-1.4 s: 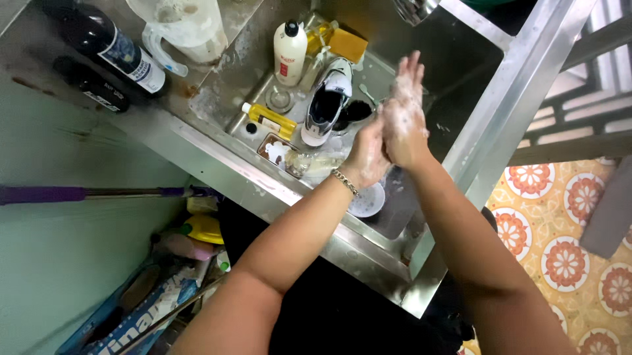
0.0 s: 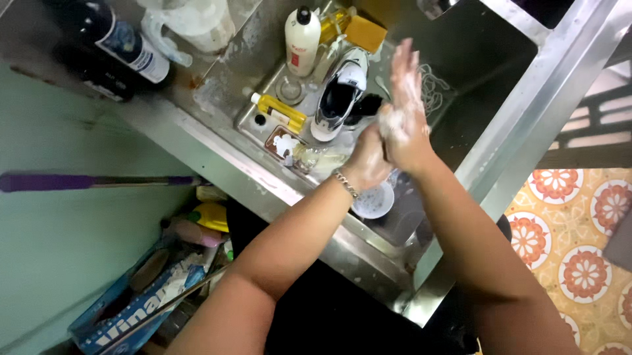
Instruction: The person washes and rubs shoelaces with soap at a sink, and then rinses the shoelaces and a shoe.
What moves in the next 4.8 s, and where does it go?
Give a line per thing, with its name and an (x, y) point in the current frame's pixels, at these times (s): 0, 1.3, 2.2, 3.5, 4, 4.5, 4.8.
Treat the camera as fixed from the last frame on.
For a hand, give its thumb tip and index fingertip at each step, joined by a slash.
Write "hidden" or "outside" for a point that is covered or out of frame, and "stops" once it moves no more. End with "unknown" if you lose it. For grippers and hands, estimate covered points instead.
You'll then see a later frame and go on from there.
bunched white shoelaces: (391, 121) (317, 94) (332, 98) (357, 102) (398, 93) (414, 106) (417, 108)
small pink pump bottle: hidden hidden outside hidden hidden (439, 85) (455, 95)
left hand: (367, 74)/(381, 51) (283, 69)/(311, 91) (311, 79)/(321, 89) (341, 78)/(351, 92) (391, 62)/(408, 70) (428, 56)/(428, 93) (448, 53)/(443, 94)
right hand: (380, 107)/(396, 54) (318, 60)/(329, 56) outside (370, 33)/(372, 25) (390, 36)/(390, 36) (433, 59)/(431, 61) (429, 90)/(436, 86)

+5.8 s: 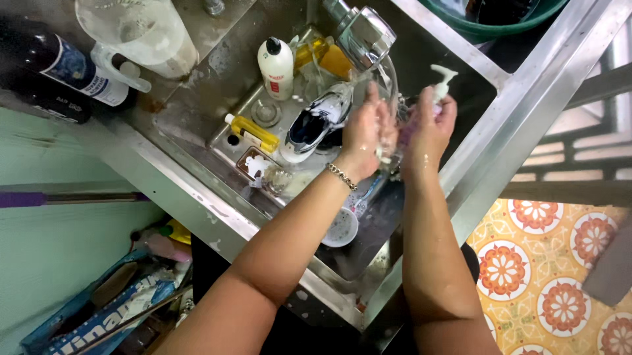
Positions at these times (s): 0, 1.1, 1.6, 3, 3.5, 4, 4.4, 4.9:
bunched white shoelaces: (383, 151) (334, 124) (333, 120) hidden hidden hidden (356, 213) (350, 209)
small pink pump bottle: (420, 120) (418, 144) (376, 139) (328, 149) stops
left hand: (367, 81)/(382, 118) (317, 92)/(351, 75) (317, 90)/(347, 73) (364, 153)/(392, 149) (379, 161)/(403, 162) (356, 151)/(394, 139) (346, 141)/(374, 119) (361, 139)/(388, 130)
right hand: (423, 88)/(426, 93) (394, 140)/(440, 118) (360, 142)/(367, 107) (343, 182)/(365, 143) (369, 176)/(387, 134) (360, 191)/(378, 146) (336, 193)/(352, 150) (342, 192)/(358, 145)

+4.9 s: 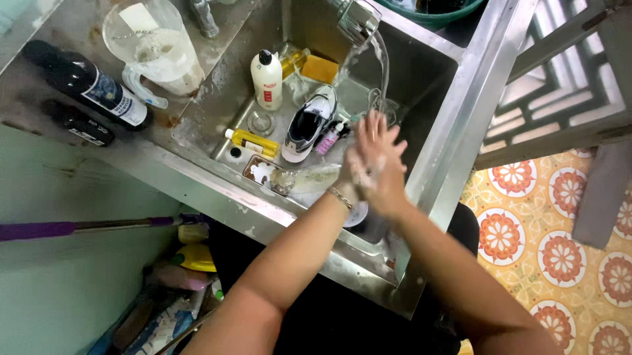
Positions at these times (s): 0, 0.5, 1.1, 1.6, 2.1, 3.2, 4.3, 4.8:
bunched white shoelaces: (363, 176) (381, 141) (371, 163) hidden hidden (388, 92) (381, 91) (385, 95)
left hand: (360, 115)/(379, 105) (367, 133)/(377, 118) (343, 114)/(362, 95) (353, 121)/(363, 107) (356, 117)/(380, 117) (341, 79)/(369, 70) (353, 78)/(370, 73) (371, 70)/(374, 80)
right hand: (356, 157)/(361, 116) (374, 136)/(378, 97) (350, 143)/(353, 107) (362, 122)/(372, 85) (360, 109)/(352, 109) (410, 58)/(386, 70) (392, 66)/(378, 38) (411, 59)/(388, 50)

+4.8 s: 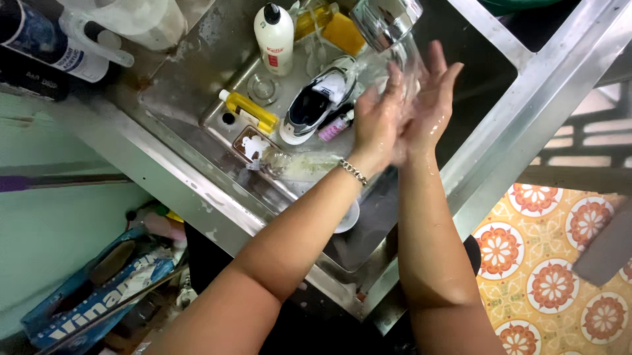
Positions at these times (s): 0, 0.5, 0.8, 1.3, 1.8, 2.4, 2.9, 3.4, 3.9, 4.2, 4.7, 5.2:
bunched white shoelaces: (410, 108) (414, 113) (406, 119) (388, 90) (399, 115) (393, 93) hidden hidden hidden (389, 108) hidden hidden
left hand: (400, 75)/(402, 84) (406, 82)/(425, 83) (403, 77)/(414, 95) (379, 70)/(367, 52) (371, 68)/(385, 66) (425, 87)/(427, 81) (402, 88)/(407, 99) (375, 71)/(347, 43) (371, 64)/(388, 64) (386, 79)/(402, 85) (395, 70)/(409, 87) (438, 105)/(422, 90)
right hand: (458, 71)/(432, 45) (448, 72)/(417, 64) (428, 71)/(399, 65) (396, 91)/(389, 72) (421, 81)/(400, 115) (428, 78)/(456, 59) (432, 68)/(402, 50) (396, 91)/(393, 73) (430, 74)/(396, 110) (423, 72)/(405, 54) (431, 68)/(409, 59) (436, 75)/(391, 68)

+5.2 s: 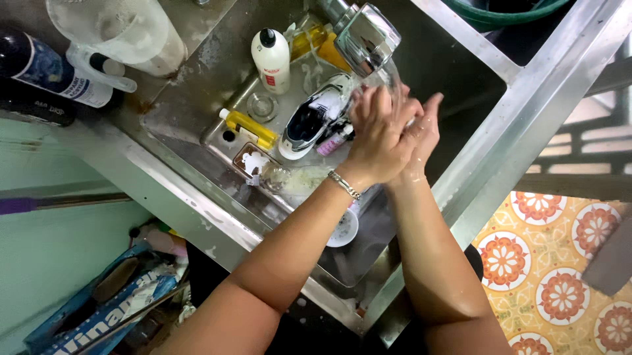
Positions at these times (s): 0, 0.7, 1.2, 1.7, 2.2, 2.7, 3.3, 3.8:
bunched white shoelaces: hidden (402, 122) (392, 124) (379, 124) (382, 115) (385, 130) (389, 149) (495, 39)
left hand: (427, 122)/(412, 106) (359, 86)/(366, 80) (373, 94)/(382, 108) (375, 89)/(382, 116) (387, 87)/(406, 82) (407, 121)/(401, 139) (353, 83)/(371, 94) (337, 102)/(341, 105)
right hand: (424, 92)/(382, 86) (433, 89)/(396, 114) (414, 83)/(390, 122) (412, 84)/(387, 124) (396, 85)/(414, 64) (412, 100)/(381, 104) (421, 104)/(399, 114) (527, 15)/(524, 22)

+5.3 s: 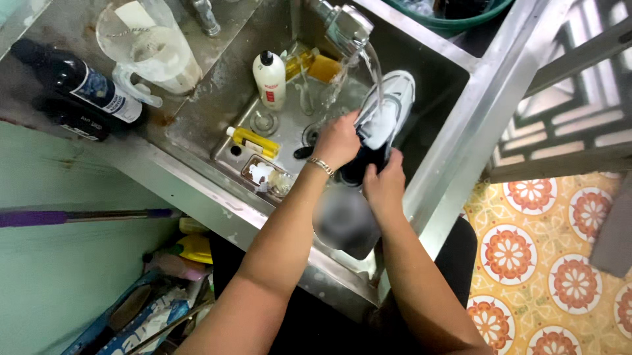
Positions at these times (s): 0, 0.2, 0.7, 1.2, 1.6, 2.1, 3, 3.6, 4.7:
white and navy sneaker: (379, 123) (387, 129) (377, 125) (384, 103) (368, 107) (391, 109) (390, 108) (387, 133) (366, 130)
left hand: (353, 135)/(360, 113) (351, 146)/(358, 119) (351, 141)/(351, 119) (360, 126)/(352, 103) (349, 116)/(343, 108) (380, 128)/(365, 140) (375, 111)/(352, 139) (328, 95)/(326, 136) (371, 143)/(355, 86)
right hand: (373, 164)/(387, 149) (355, 150)/(405, 131) (363, 169)/(393, 125) (366, 151)/(405, 102) (368, 117)/(381, 97) (391, 111)/(402, 101) (397, 106)/(413, 97) (423, 112)/(407, 111) (373, 109)/(393, 106)

